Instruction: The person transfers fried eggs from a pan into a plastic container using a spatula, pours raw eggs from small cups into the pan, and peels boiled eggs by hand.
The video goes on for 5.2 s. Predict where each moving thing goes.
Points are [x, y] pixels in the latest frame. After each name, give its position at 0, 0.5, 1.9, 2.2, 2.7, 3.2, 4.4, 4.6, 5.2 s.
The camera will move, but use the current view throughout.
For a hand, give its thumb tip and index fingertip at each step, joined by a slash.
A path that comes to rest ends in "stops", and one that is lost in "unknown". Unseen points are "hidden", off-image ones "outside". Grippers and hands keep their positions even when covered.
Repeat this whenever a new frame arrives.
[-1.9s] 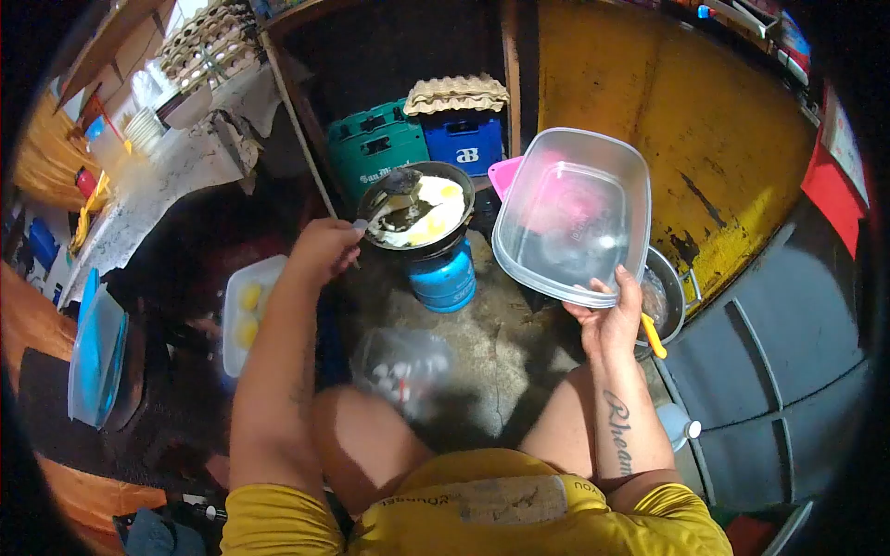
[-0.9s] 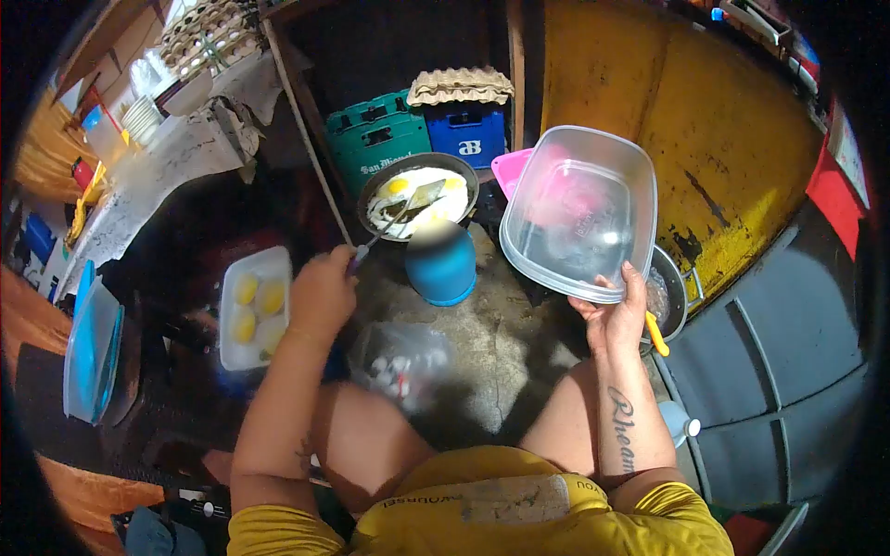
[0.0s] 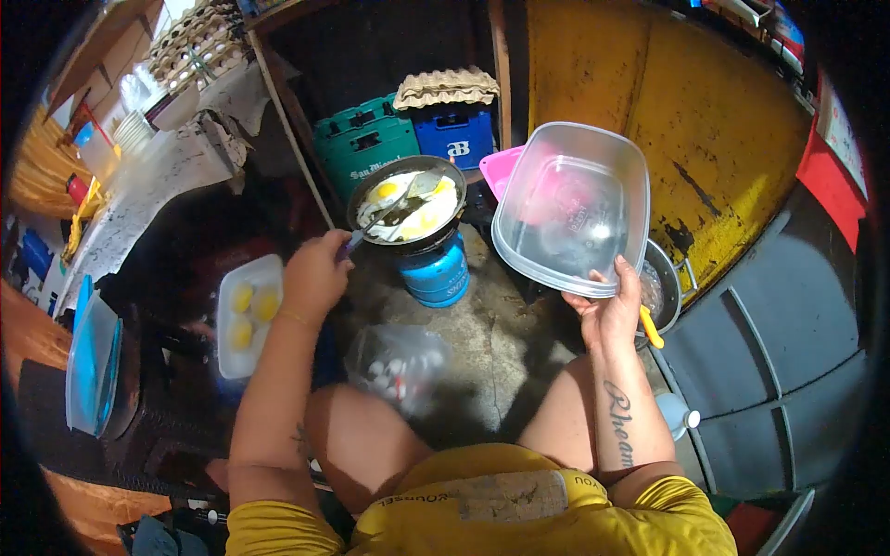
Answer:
left hand: [346, 266]/[343, 237] [370, 256]/[366, 228] [346, 261]/[341, 233] [341, 260]/[335, 231] [354, 257]/[351, 228] [349, 261]/[347, 232] [363, 264]/[355, 237] stops

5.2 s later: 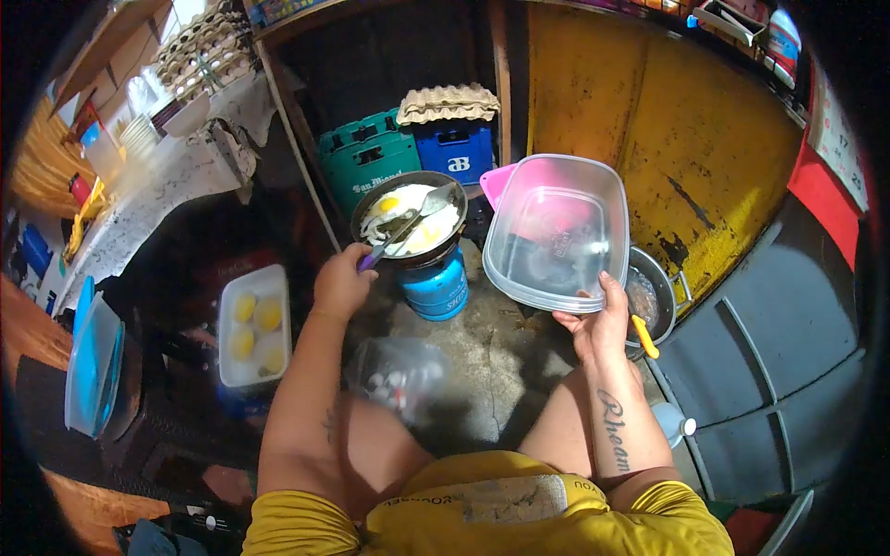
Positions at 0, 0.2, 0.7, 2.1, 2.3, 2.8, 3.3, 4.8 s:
metal spatula with purple handle: [405, 227] [400, 224] [375, 229] [366, 219] [341, 236] [336, 235] [358, 214] [365, 229]
left hand: [374, 275]/[366, 250] [371, 273]/[363, 248] [335, 279]/[330, 253] [322, 286]/[316, 257] [300, 294]/[294, 265] [291, 257]/[290, 240] [300, 234]/[290, 231] [338, 277]/[328, 261]

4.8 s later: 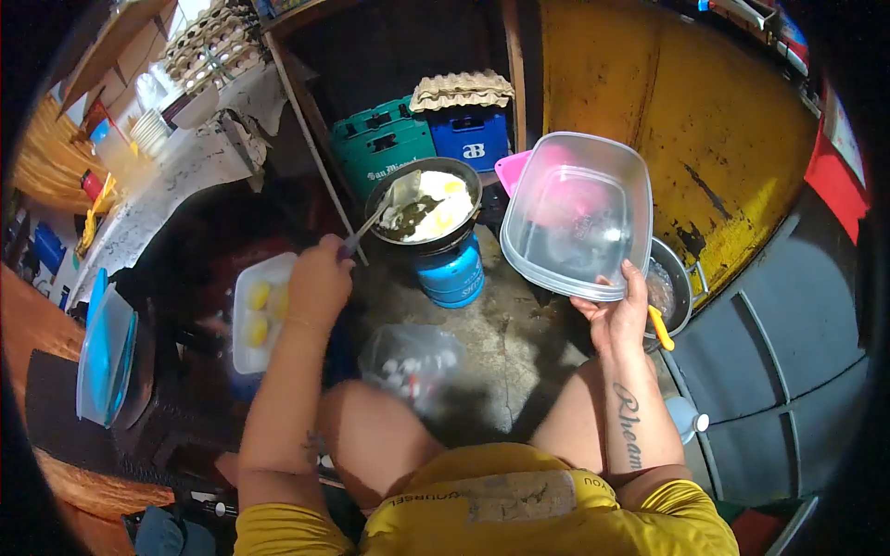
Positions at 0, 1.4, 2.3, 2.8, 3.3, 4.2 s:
metal spatula with purple handle: [377, 215] [371, 223] [377, 224] [371, 239] [380, 242] [379, 227]
clear plastic container stack: [577, 217] [593, 215] [569, 208] [569, 212] [560, 213] [592, 200]
left hand: [350, 263]/[339, 247] [359, 286]/[347, 273] [370, 301]/[353, 279] [369, 301]/[352, 284] [364, 289]/[354, 280] [364, 287]/[351, 269]

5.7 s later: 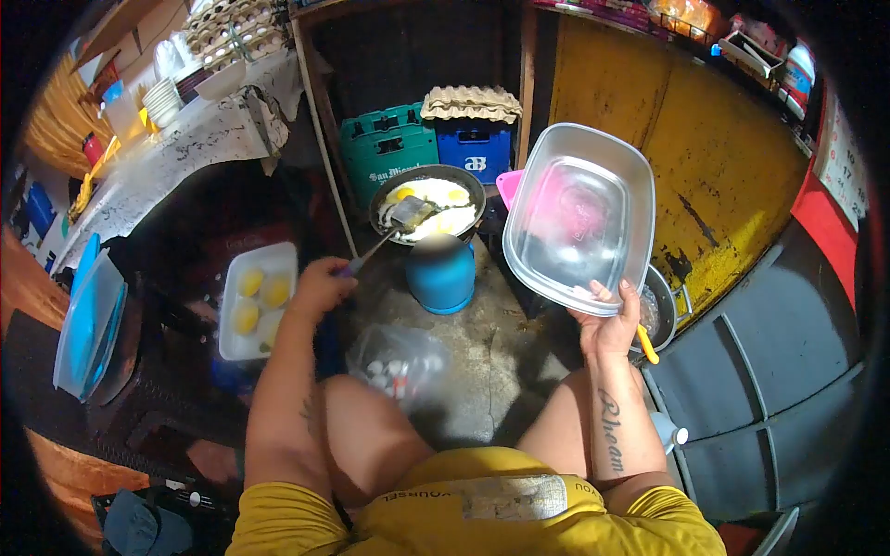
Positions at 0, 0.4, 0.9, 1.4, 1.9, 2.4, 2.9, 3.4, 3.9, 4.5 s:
metal spatula with purple handle: [382, 239] [384, 234] [371, 215] [394, 218] [401, 204] [403, 198] [367, 204] [360, 206] [369, 215] [363, 212]
left hand: [355, 283]/[348, 268] [352, 279]/[347, 265] [337, 272]/[334, 243] [375, 270]/[368, 244] [392, 248]/[380, 231] [391, 244]/[381, 221] [354, 260]/[343, 235] [346, 264]/[339, 239] [354, 266]/[347, 243] [329, 275]/[326, 247]

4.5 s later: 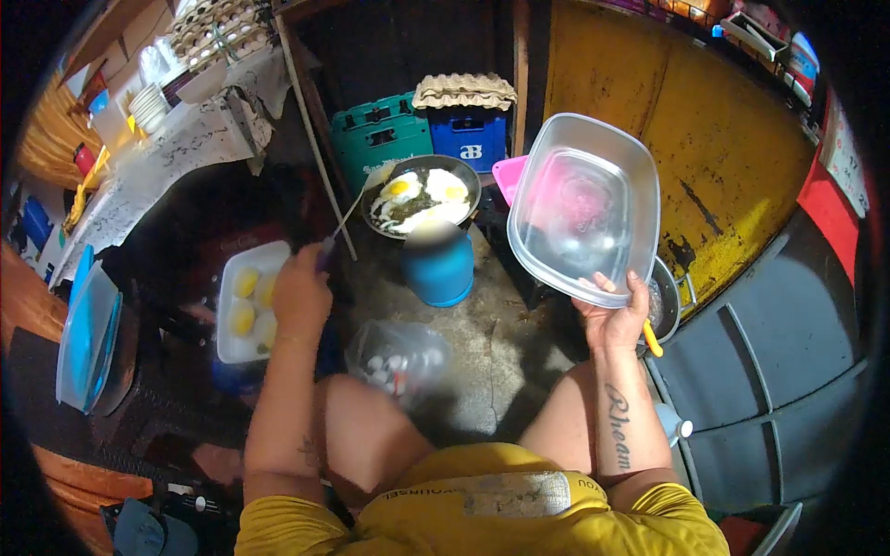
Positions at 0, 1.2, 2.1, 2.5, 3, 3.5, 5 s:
metal spatula with purple handle: [352, 208] [357, 222] [360, 219] [352, 204] [362, 217] [368, 220] [377, 225]
clear plastic container stack: [584, 210] [583, 211] [586, 211] [588, 211] [581, 215] [568, 216] [568, 220]
left hand: [321, 275]/[316, 247] [309, 262]/[318, 245] [316, 250]/[326, 235] [307, 252]/[320, 223] [352, 283]/[337, 262] [366, 290]/[360, 281] [377, 291]/[368, 287]

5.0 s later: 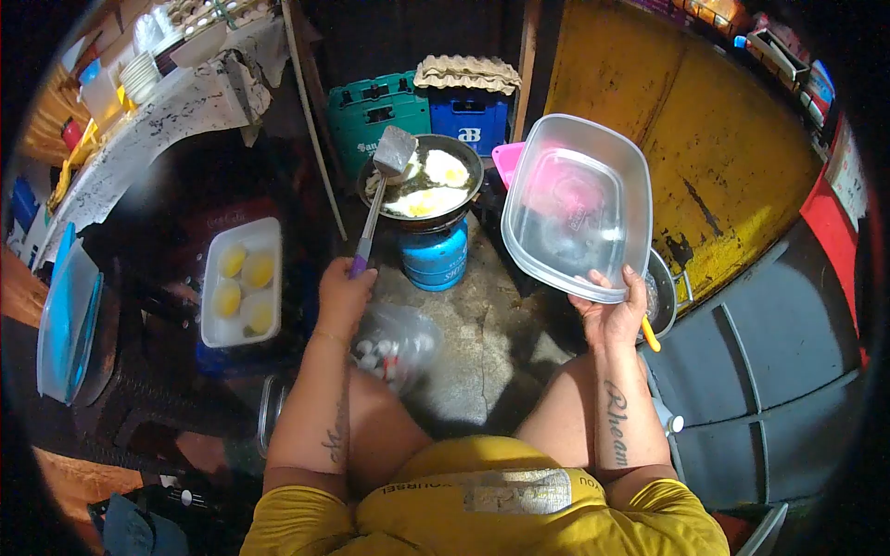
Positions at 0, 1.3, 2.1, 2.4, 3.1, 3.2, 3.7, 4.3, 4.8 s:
metal spatula with purple handle: [377, 203] [380, 207] [371, 202] [364, 203] [359, 193] [365, 194] [376, 193] [425, 200] [397, 216]
left hand: [374, 273]/[364, 268] [372, 272]/[363, 271] [344, 263]/[328, 252] [329, 261]/[315, 244] [313, 217]/[313, 198] [320, 218]/[319, 201] [326, 227]/[324, 212] [380, 232]/[373, 212] [349, 254]/[340, 232]

